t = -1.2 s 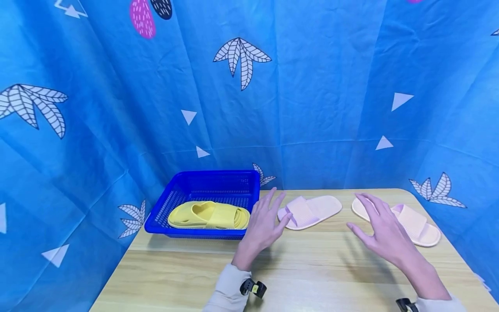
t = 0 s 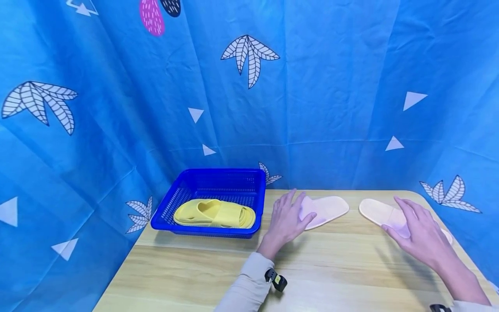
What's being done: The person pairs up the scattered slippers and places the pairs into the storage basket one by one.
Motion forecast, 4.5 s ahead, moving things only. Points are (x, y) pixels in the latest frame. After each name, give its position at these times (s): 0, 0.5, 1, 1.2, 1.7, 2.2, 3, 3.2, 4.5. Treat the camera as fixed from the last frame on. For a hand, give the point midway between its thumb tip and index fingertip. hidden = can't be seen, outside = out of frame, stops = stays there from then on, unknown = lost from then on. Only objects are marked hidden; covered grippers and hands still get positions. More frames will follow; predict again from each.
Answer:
pale pink slipper: (317, 212) (317, 212) (317, 212) (317, 212) (319, 211) (318, 211) (320, 214) (320, 213) (306, 206)
pale pink slipper: (395, 218) (395, 218) (395, 218) (395, 218) (404, 220) (405, 221) (415, 228) (418, 227) (419, 215)
left hand: (308, 203) (309, 201) (312, 203) (313, 205) (313, 208) (311, 210) (311, 209) (312, 209) (295, 202)
right hand: (389, 212) (395, 215) (402, 215) (404, 217) (405, 221) (406, 223) (410, 223) (411, 221) (416, 210)

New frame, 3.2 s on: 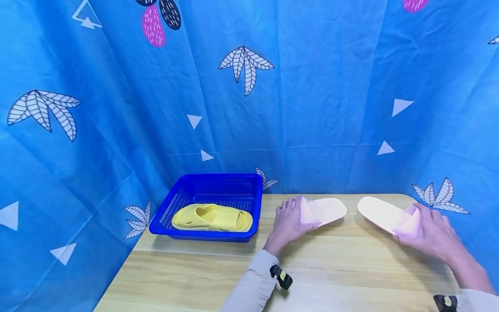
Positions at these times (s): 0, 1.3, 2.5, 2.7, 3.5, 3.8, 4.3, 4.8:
pale pink slipper: (314, 213) (300, 205) (269, 204) (267, 206) (268, 209) (269, 211) (272, 213) (275, 215)
pale pink slipper: (401, 221) (401, 209) (382, 207) (378, 208) (364, 214) (359, 215) (356, 216) (351, 218)
left hand: (308, 211) (290, 204) (259, 205) (256, 207) (258, 209) (260, 211) (262, 213) (265, 215)
right hand: (403, 222) (406, 211) (389, 210) (385, 212) (368, 216) (364, 217) (359, 219) (353, 221)

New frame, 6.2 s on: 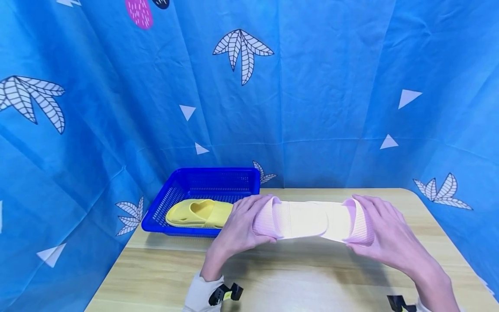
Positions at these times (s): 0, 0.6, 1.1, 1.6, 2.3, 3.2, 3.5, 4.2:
pale pink slipper: (281, 220) (284, 221) (288, 223) (292, 225) (294, 227) (299, 231) (301, 232) (304, 233)
pale pink slipper: (348, 223) (344, 223) (341, 225) (341, 226) (335, 229) (328, 233) (325, 235) (320, 236)
left hand: (271, 219) (274, 221) (277, 223) (281, 225) (283, 228) (289, 231) (291, 232) (295, 235)
right hand: (348, 224) (343, 224) (339, 225) (335, 226) (328, 230) (321, 233) (318, 235) (313, 236)

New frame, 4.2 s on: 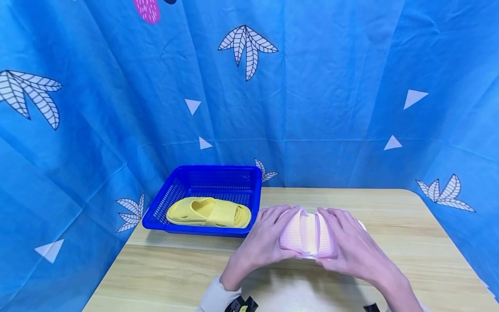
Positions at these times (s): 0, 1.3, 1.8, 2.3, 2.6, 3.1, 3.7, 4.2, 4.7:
left hand: (298, 234) (300, 233) (296, 233) (279, 228) (266, 226) (243, 222) (216, 222) (201, 223) (190, 225)

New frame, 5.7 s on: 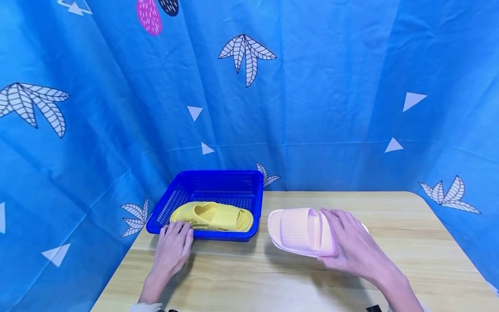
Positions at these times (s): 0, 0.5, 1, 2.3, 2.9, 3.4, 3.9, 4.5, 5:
pale pink slipper: (313, 231) (315, 229) (313, 222) (279, 189) (263, 183) (251, 179) (239, 179) (226, 179) (220, 183)
pale pink slipper: (325, 235) (328, 233) (325, 226) (289, 194) (273, 187) (260, 182) (248, 183) (234, 182) (228, 186)
right hand: (318, 236) (320, 234) (318, 227) (281, 194) (267, 186) (254, 183) (243, 183) (229, 183) (223, 186)

